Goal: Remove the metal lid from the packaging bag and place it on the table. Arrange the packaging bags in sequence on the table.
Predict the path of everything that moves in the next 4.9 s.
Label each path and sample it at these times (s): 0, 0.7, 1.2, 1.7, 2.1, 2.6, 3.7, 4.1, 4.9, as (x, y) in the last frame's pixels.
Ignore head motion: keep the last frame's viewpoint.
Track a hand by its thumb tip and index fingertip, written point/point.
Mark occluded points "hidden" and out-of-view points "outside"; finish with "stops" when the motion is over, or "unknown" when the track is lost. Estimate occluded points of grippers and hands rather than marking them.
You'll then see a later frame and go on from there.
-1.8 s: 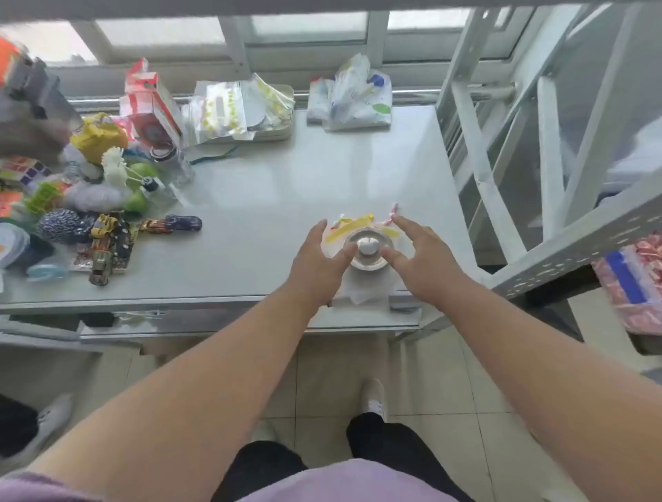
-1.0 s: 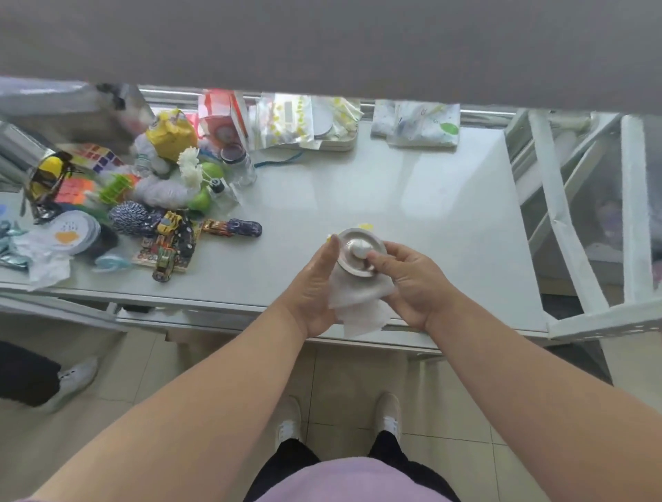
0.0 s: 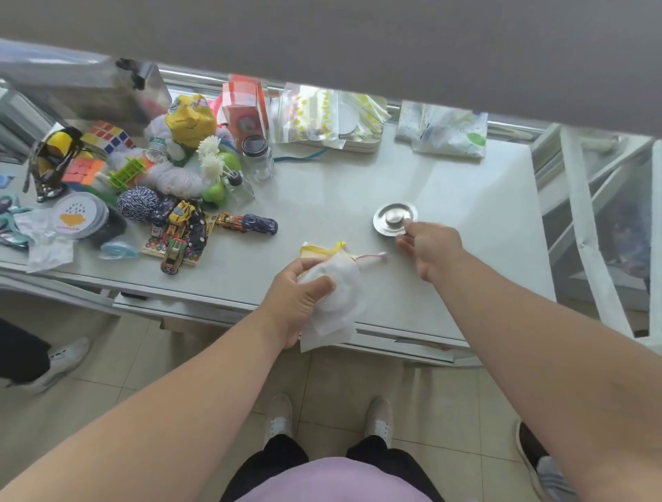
small round metal lid: (395, 218) (392, 203) stops
medium round metal lid: hidden hidden (364, 265) (397, 242) (384, 237) stops
small white bag with yellow trim: (335, 288) (330, 289) (335, 291) (320, 290) (314, 291) (308, 295) (463, 205) (446, 228) (446, 228)
larger white bag with yellow trim: hidden hidden hidden hidden hidden hidden (386, 269) (410, 269) (526, 223)
white bag with orange trim: hidden hidden hidden hidden hidden hidden (396, 321) (415, 325) (430, 289)
left hand: (333, 287)/(335, 265) (321, 277)/(323, 260) (320, 276)/(324, 260) (308, 288)/(306, 267) (299, 286)/(300, 263) (296, 291)/(299, 268) (380, 270)/(378, 241) (405, 270)/(402, 232) (407, 275)/(410, 244)
right hand: (401, 223)/(406, 227) (353, 281)/(349, 285) (376, 277)/(374, 285) (413, 251)/(413, 256) (345, 279)/(343, 286) (390, 288)/(391, 295) (483, 208)/(480, 201) (458, 237)/(474, 240) (549, 216)/(536, 225)

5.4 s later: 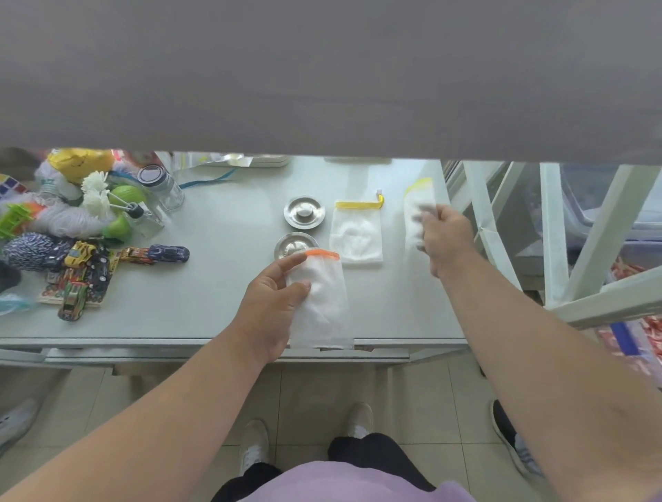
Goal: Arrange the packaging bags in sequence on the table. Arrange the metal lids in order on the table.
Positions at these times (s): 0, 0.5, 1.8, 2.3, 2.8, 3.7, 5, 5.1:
larger white bag with yellow trim: (419, 212) (419, 228) stops
white bag with orange trim: (322, 297) (318, 300) (366, 288) (358, 296) stops
white bag with pink trim: hidden hidden (303, 321) (445, 301) (423, 300) (380, 294) stops
left hand: (310, 286)/(310, 255) (310, 286)/(308, 254) (322, 292)/(323, 254) (401, 297)/(409, 272) (315, 282)/(320, 261) (284, 230)/(293, 213) (274, 264)/(284, 251) (273, 264)/(283, 250)
right hand: (426, 217)/(418, 215) (437, 236)/(453, 229) (361, 285)/(356, 298) (456, 289)/(449, 273) (425, 301)/(430, 280) (314, 227)/(307, 223) (296, 264)/(297, 254) (294, 263)/(295, 254)

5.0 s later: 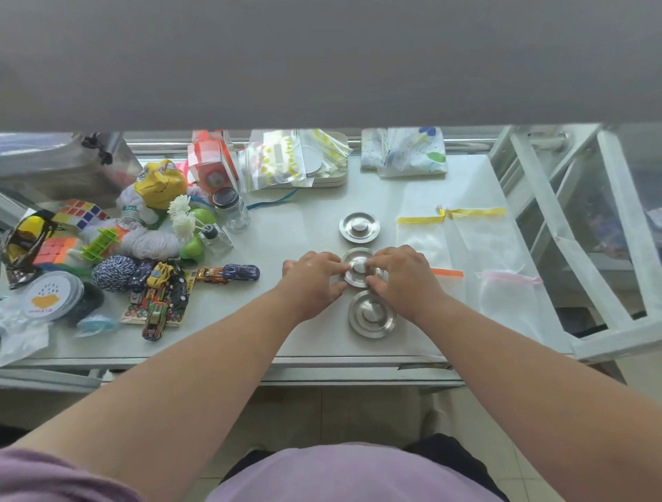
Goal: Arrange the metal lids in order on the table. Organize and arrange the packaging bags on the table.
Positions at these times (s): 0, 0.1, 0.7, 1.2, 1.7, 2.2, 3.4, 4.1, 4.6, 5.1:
larger white bag with yellow trim: (486, 241) (486, 241) (486, 241) (486, 241) (486, 241) (486, 241) (481, 235) (484, 228) stops
left hand: (345, 280)/(352, 267) (345, 280)/(351, 266) (356, 324)/(358, 313) (352, 312)/(349, 281) (396, 270)/(399, 247) (397, 217)/(394, 212) (446, 209)/(443, 208) (444, 247)/(438, 238) (415, 274)/(409, 275) (407, 272)/(398, 273)
right hand: (369, 279)/(368, 270) (366, 278)/(366, 270) (362, 327)/(358, 310) (374, 324)/(377, 295) (446, 258)/(442, 249) (445, 232)/(446, 233) (520, 239)/(517, 223) (496, 255)/(497, 242) (460, 287)/(454, 279) (456, 276)/(450, 264)

